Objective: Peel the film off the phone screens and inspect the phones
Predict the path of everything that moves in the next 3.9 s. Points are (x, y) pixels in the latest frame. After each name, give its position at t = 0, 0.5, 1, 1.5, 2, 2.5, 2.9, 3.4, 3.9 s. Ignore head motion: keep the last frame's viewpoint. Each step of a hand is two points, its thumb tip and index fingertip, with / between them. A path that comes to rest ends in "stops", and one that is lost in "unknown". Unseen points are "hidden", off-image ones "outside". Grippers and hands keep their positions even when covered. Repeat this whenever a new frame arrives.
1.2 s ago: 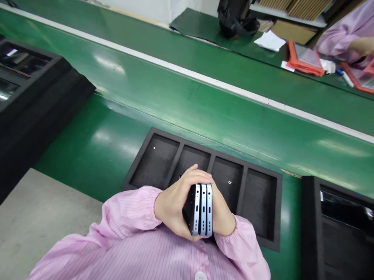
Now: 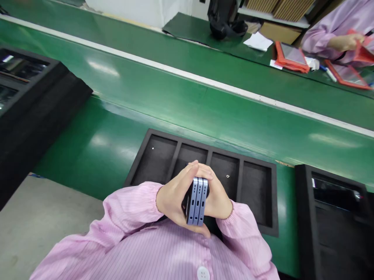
left hand: (209, 252)/(200, 167) (206, 263)/(205, 170) (211, 251)/(217, 176) (208, 250)/(209, 189) (212, 248)/(209, 190) (211, 259)/(213, 176) (211, 256)/(214, 174) (208, 255)/(213, 175) (201, 244)/(203, 255)
right hand: (183, 205)/(192, 168) (182, 215)/(193, 175) (183, 208)/(190, 178) (180, 215)/(192, 175) (181, 213)/(191, 176) (181, 221)/(190, 176) (183, 217)/(194, 175) (182, 217)/(197, 174) (217, 189)/(204, 168)

